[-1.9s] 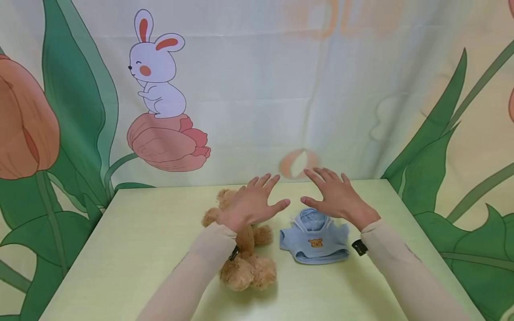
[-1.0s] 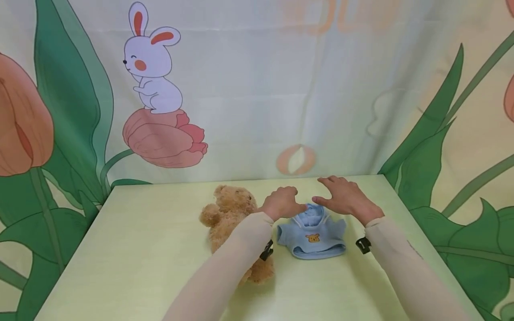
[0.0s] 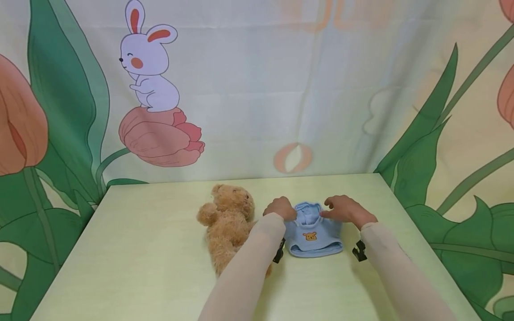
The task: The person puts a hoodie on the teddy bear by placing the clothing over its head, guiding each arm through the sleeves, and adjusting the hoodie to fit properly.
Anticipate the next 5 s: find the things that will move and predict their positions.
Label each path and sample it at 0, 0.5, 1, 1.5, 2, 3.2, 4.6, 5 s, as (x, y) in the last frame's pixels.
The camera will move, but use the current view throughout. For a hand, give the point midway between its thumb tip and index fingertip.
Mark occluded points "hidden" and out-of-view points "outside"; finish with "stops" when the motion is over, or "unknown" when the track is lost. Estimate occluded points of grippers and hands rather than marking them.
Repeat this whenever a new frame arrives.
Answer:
light blue toy hoodie: (311, 233) (311, 233) (311, 233) (311, 231) (310, 215) (285, 196) (241, 216) (240, 216)
left hand: (282, 208) (279, 212) (279, 213) (283, 212) (282, 198) (262, 180) (222, 193) (217, 197)
right hand: (310, 204) (311, 211) (312, 213) (310, 209) (311, 197) (292, 181) (254, 201) (251, 205)

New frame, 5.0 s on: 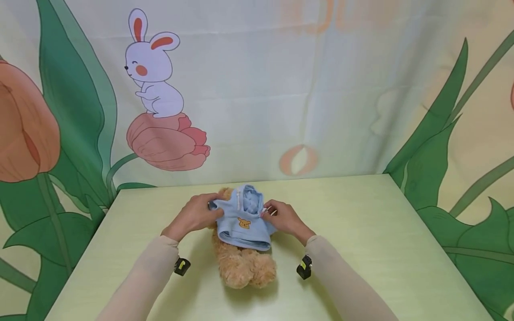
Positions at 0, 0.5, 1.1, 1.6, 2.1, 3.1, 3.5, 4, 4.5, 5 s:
brown teddy bear: (240, 251) (236, 248) (247, 245) (267, 248) (268, 245) (271, 236) stops
light blue toy hoodie: (245, 219) (237, 217) (253, 213) (271, 216) (270, 215) (268, 215) (270, 214) (270, 212) (270, 201) (270, 191)
left hand: (222, 200) (213, 205) (224, 204) (241, 208) (241, 203) (252, 224) (249, 220) (247, 219) (249, 197) (250, 185)
right hand: (256, 207) (253, 210) (267, 202) (284, 204) (283, 203) (270, 219) (278, 218) (280, 215) (275, 201) (272, 185)

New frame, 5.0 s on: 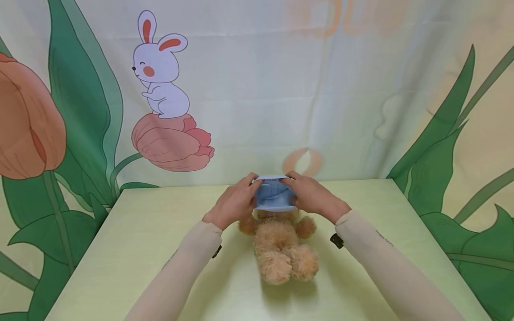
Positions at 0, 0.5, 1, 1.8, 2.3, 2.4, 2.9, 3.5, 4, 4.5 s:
brown teddy bear: (277, 237) (277, 237) (277, 237) (277, 237) (277, 237) (277, 237) (277, 237) (277, 237) (288, 239) (279, 235)
light blue toy hoodie: (274, 193) (275, 177) (278, 173) (280, 175) (278, 174) (277, 174) (277, 180) (278, 186) stops
left hand: (254, 187) (257, 174) (261, 172) (263, 178) (261, 178) (260, 180) (261, 187) (265, 193) (270, 197) (261, 202)
right hand: (275, 187) (277, 173) (280, 170) (280, 174) (279, 177) (279, 177) (284, 185) (289, 194) (284, 199) (279, 200)

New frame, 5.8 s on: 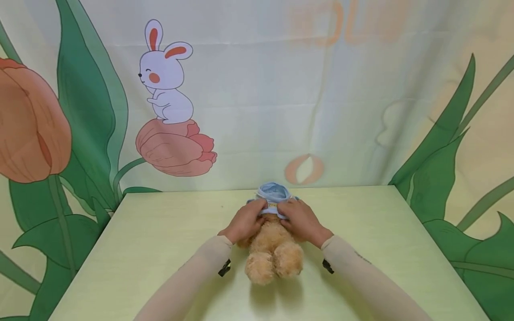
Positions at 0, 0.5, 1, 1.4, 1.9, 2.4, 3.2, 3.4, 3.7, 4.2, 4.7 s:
left hand: (259, 209) (256, 211) (254, 216) (247, 211) (251, 212) (251, 210) (252, 211) (252, 210) (250, 210) (249, 215) (251, 215)
right hand: (274, 211) (274, 211) (272, 215) (282, 210) (284, 210) (282, 209) (281, 208) (281, 208) (279, 209) (275, 204) (279, 202)

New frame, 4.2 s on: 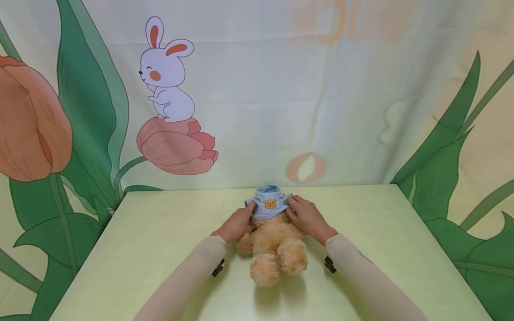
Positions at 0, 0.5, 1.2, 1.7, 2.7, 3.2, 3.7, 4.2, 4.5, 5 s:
light blue toy hoodie: (270, 202) (272, 202) (274, 203) (272, 205) (271, 207) (272, 205) (272, 205) (274, 206) (273, 207) (274, 216)
left hand: (250, 214) (252, 214) (253, 213) (253, 212) (252, 208) (254, 205) (251, 212) (257, 211) (260, 221) (259, 226)
right hand: (277, 202) (280, 201) (281, 203) (279, 207) (278, 207) (280, 206) (282, 208) (276, 210) (274, 218) (277, 222)

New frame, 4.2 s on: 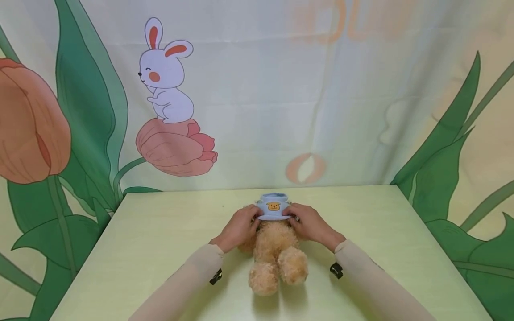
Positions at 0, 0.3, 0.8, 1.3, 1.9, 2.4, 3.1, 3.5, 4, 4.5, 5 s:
light blue toy hoodie: (274, 207) (273, 208) (274, 217) (274, 220) (276, 222) (276, 222) (275, 229) (275, 227) (275, 228) (273, 222) (272, 219)
left hand: (257, 212) (260, 222) (258, 228) (262, 228) (262, 230) (264, 227) (263, 231) (262, 228) (261, 232) (252, 220) (256, 230)
right hand: (275, 211) (274, 219) (277, 224) (274, 227) (275, 228) (276, 225) (274, 228) (275, 225) (275, 227) (278, 220) (272, 224)

